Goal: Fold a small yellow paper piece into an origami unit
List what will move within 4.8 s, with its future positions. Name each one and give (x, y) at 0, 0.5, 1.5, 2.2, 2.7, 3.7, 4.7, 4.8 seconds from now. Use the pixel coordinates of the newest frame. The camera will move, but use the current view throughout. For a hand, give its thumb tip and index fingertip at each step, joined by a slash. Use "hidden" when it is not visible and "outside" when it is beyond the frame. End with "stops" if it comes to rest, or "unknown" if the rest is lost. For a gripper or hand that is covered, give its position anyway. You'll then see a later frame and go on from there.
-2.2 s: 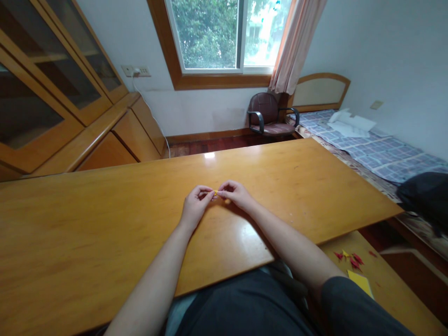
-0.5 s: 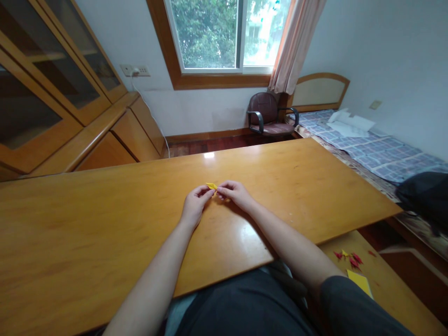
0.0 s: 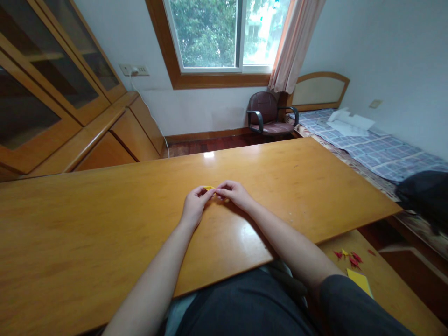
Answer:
left hand: (215, 190)/(214, 191) (214, 191)/(213, 191) (210, 188)/(205, 187) (214, 191)/(215, 190) (214, 192)/(213, 191) (214, 192)/(211, 195) stops

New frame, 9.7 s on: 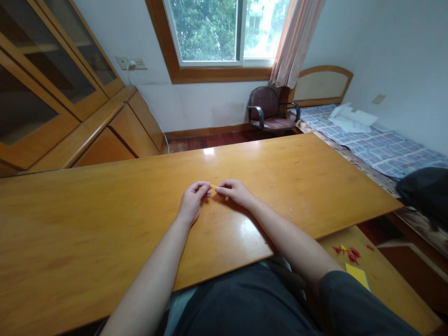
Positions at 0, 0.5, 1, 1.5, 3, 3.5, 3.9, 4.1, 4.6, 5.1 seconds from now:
left hand: (210, 186)/(209, 187) (213, 188)/(211, 186) (212, 189)/(210, 186) (213, 190)/(213, 188) (212, 188)/(211, 187) (211, 187)/(211, 188) (214, 189)/(212, 188) (213, 189)/(212, 190) (213, 189)/(213, 193) (218, 194)/(218, 199)

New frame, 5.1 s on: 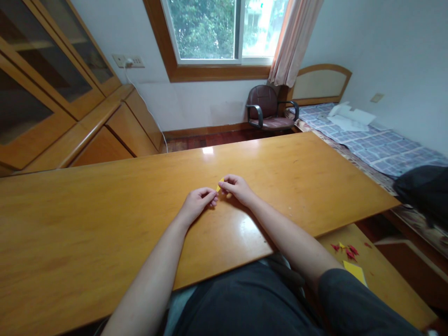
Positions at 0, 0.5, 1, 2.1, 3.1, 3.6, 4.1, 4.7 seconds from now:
left hand: (217, 193)/(217, 198) (217, 193)/(217, 198) (215, 192)/(214, 196) (216, 194)/(215, 197) (211, 188)/(210, 189) stops
right hand: (219, 184)/(222, 187) (218, 187)/(222, 189) (219, 186)/(220, 189) (219, 184)/(223, 188) (217, 190)/(218, 190) stops

